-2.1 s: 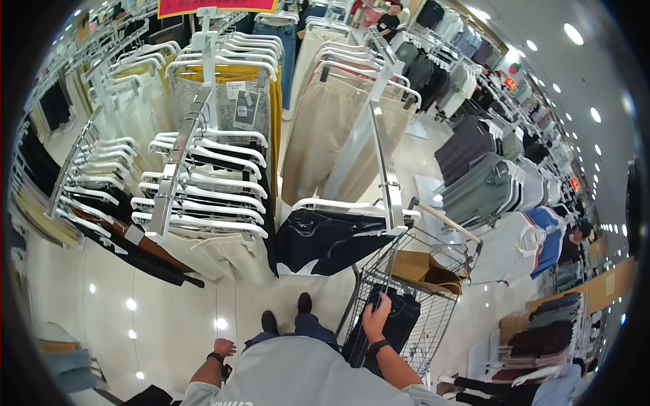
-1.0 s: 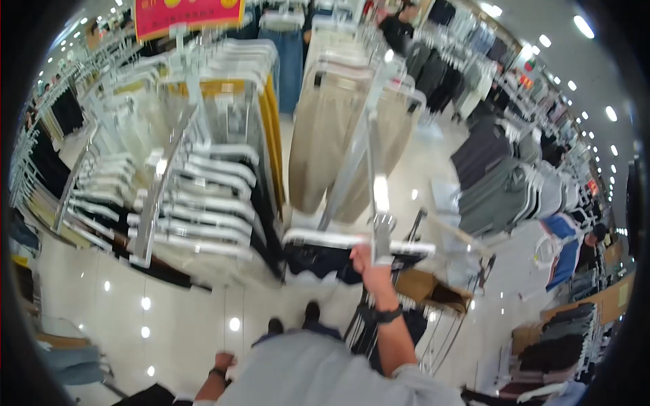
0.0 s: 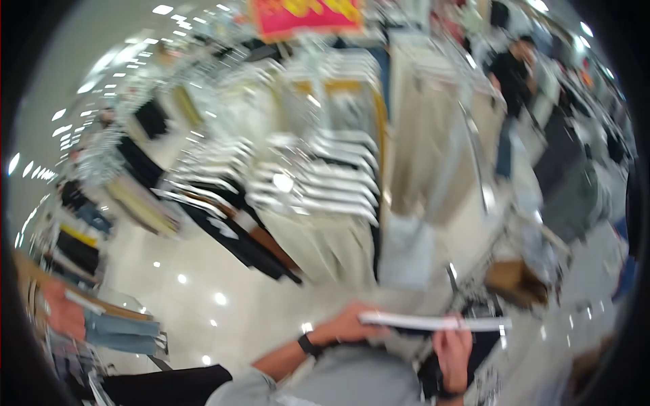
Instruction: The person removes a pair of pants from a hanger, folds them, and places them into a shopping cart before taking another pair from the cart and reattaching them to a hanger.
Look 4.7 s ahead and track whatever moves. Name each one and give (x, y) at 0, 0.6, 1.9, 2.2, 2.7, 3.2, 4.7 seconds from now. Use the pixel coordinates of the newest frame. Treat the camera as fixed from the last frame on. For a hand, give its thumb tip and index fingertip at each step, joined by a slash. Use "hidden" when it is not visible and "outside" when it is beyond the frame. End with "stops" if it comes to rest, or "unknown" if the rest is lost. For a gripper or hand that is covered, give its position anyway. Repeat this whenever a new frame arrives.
dark navy denim pants: (411, 333) (356, 370) (329, 337) (344, 331) (342, 345) (336, 332) (322, 354)
white clip hanger: (437, 323) (390, 342) (332, 319) (350, 311) (359, 313) (356, 345) (341, 346)
left hand: (384, 330)/(386, 319) (340, 381)/(333, 372) (274, 330)/(270, 327) (280, 324)/(285, 317) (289, 309)/(293, 309) (311, 361)/(305, 340) (362, 375)/(356, 355)
right hand: (448, 324)/(442, 319) (385, 362)/(374, 369) (380, 321)/(382, 310) (405, 313)/(403, 308) (429, 328)/(420, 325) (382, 359)/(398, 347) (381, 398)/(392, 375)

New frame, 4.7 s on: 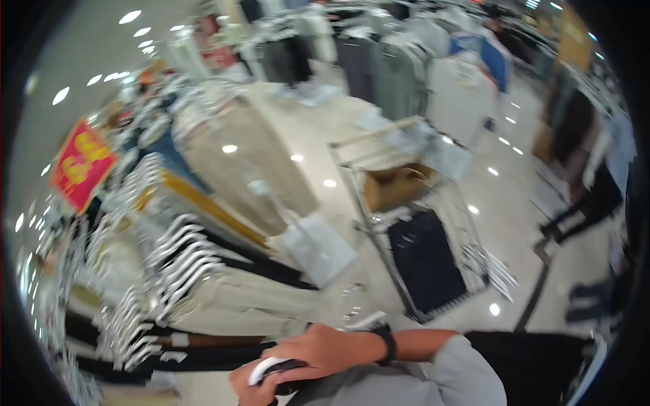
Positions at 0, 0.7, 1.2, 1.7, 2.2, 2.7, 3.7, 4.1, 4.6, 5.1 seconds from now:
dark navy denim pants: (289, 378) (256, 385) (311, 358) (271, 367) (309, 322) (336, 289) (335, 304) (326, 345) (327, 385) (366, 371)
white clip hanger: (284, 362) (285, 365) (255, 370) (247, 352) (274, 330) (299, 301) (289, 313) (283, 347) (301, 365) (393, 249)
metal shopping cart: (411, 223) (411, 223) (411, 223) (411, 223) (411, 224) (409, 216) (392, 209) stops
left hand: (278, 371)/(268, 360) (230, 383)/(237, 369) (254, 372)/(254, 365) (254, 362)/(266, 369) (266, 330)/(284, 343) (291, 302)/(309, 316) (288, 317)/(299, 335) (289, 355)/(298, 365) (292, 377)/(303, 385) (336, 375)/(344, 378)
right hand: (283, 378)/(270, 356) (270, 381)/(262, 370) (224, 399)/(211, 384) (252, 357)/(245, 341) (391, 292)/(401, 279) (401, 278)/(402, 277) (388, 266)/(385, 261) (354, 274)/(353, 273) (319, 365)/(320, 370) (409, 268)/(406, 273)

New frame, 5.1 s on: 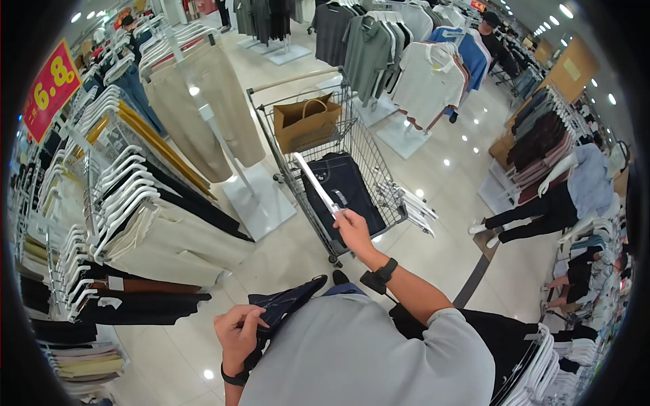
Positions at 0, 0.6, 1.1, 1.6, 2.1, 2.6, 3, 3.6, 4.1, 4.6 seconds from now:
dark navy denim pants: (282, 307) (367, 269) (375, 258) (375, 251) (336, 270) (279, 287) (259, 303) (279, 303) (277, 295) (285, 239)
white clip hanger: (323, 193) (418, 182) (406, 180) (406, 193) hidden hidden hidden hidden hidden hidden
left hand: (252, 307)/(260, 312) (329, 284)/(336, 291) (345, 279)/(349, 285) (346, 271)/(349, 282) (291, 261)/(298, 266) (241, 289)/(248, 290) (217, 308)/(226, 309) (248, 342)/(248, 329) (270, 291)/(267, 284) (263, 262)/(257, 252)
right hand: (336, 214)/(333, 219) (420, 187)/(420, 184) (407, 183)/(406, 183) (412, 185)/(411, 185) (361, 270)/(341, 246) (317, 281)/(306, 268) (297, 285)/(281, 283) (320, 309)/(314, 310) (316, 328)/(318, 323) (327, 271)/(327, 265)

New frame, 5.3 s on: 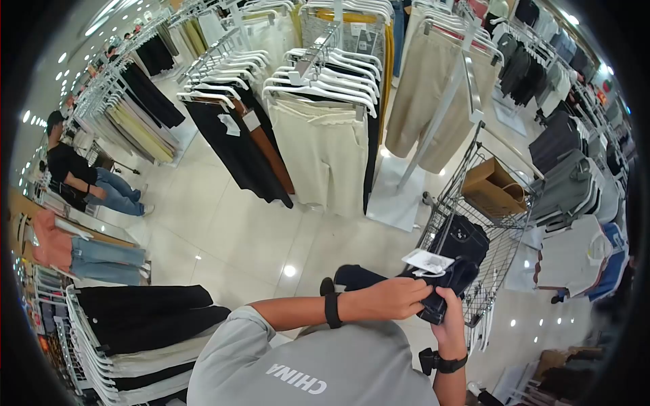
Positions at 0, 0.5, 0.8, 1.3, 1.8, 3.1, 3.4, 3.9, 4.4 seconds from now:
dark navy denim pants: (442, 284) (444, 271) (455, 260) (479, 278) (462, 330) (401, 279) (407, 290) (403, 282) (400, 277)
left hand: (409, 307)/(413, 301) (411, 300)/(419, 291) (415, 298)/(430, 292) (378, 241)/(385, 233) (429, 269)/(435, 266) (390, 268)/(398, 268) (364, 251)/(381, 265) (371, 272)/(379, 263) (373, 251)/(379, 251)
right hand: (440, 289)/(437, 282) (426, 286)/(426, 275) (447, 281)/(448, 266) (489, 315)/(485, 300) (506, 345)/(495, 336) (427, 309)/(421, 298) (442, 296)/(438, 292) (442, 290)/(440, 284) (445, 287)/(443, 277)

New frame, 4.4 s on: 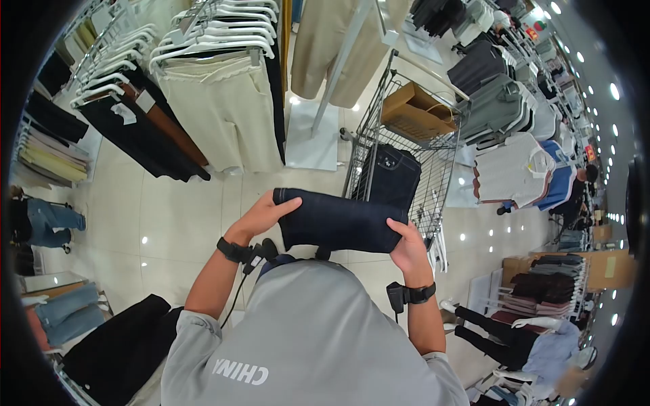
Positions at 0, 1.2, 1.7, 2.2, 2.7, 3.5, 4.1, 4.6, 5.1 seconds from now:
dark navy denim pants: (338, 221) (288, 234) (283, 257) (287, 251) (286, 248) (280, 257) (292, 258) (305, 244) (312, 224)
left hand: (300, 201)/(307, 199) (254, 246)/(265, 246) (263, 275)/(255, 272) (266, 266)/(272, 264) (257, 250)/(261, 221) (265, 262)/(274, 249) (263, 262)/(260, 259) (274, 254)/(270, 249) (283, 253)/(285, 241)
right hand: (391, 220)/(386, 210) (347, 230)/(346, 219) (343, 279)/(339, 274) (324, 297)/(309, 271) (303, 272)/(303, 266) (297, 270)/(298, 265) (325, 281)/(334, 282) (322, 236)/(300, 255) (319, 221)/(312, 222)

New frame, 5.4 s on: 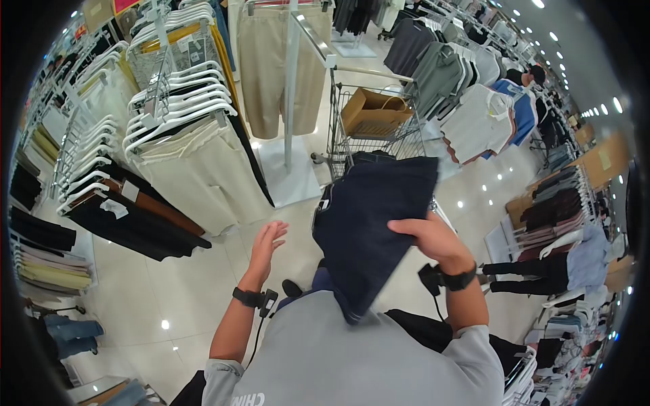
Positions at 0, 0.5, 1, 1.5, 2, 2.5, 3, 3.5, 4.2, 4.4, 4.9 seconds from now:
dark navy denim pants: (374, 228) (420, 258) (424, 254) (425, 251) (416, 217) (452, 212) (442, 230) (397, 221) (382, 193) stops
metal shopping cart: (376, 137) (376, 137) (376, 137) (376, 137) (376, 137) (376, 137) (376, 137) (376, 137) (372, 160) (375, 157) (377, 155)
left hand: (273, 224)/(281, 220) (337, 212)/(357, 229) (364, 202)/(369, 210) (403, 187)/(404, 186) (400, 158)/(390, 158) (426, 170)/(431, 178) (407, 168)/(408, 180) (390, 171)/(390, 171) (368, 163)/(374, 157) (352, 152)/(356, 151) (297, 187)/(296, 192)
right hand: (393, 222)/(384, 214) (485, 214)/(472, 200) (497, 230)/(491, 216) (476, 252)/(474, 243) (468, 208)/(465, 202) (500, 139)/(497, 132) (498, 188)/(495, 179) (435, 215)/(429, 217) (380, 222)/(379, 221) (373, 223)/(370, 225) (369, 223)/(369, 228)

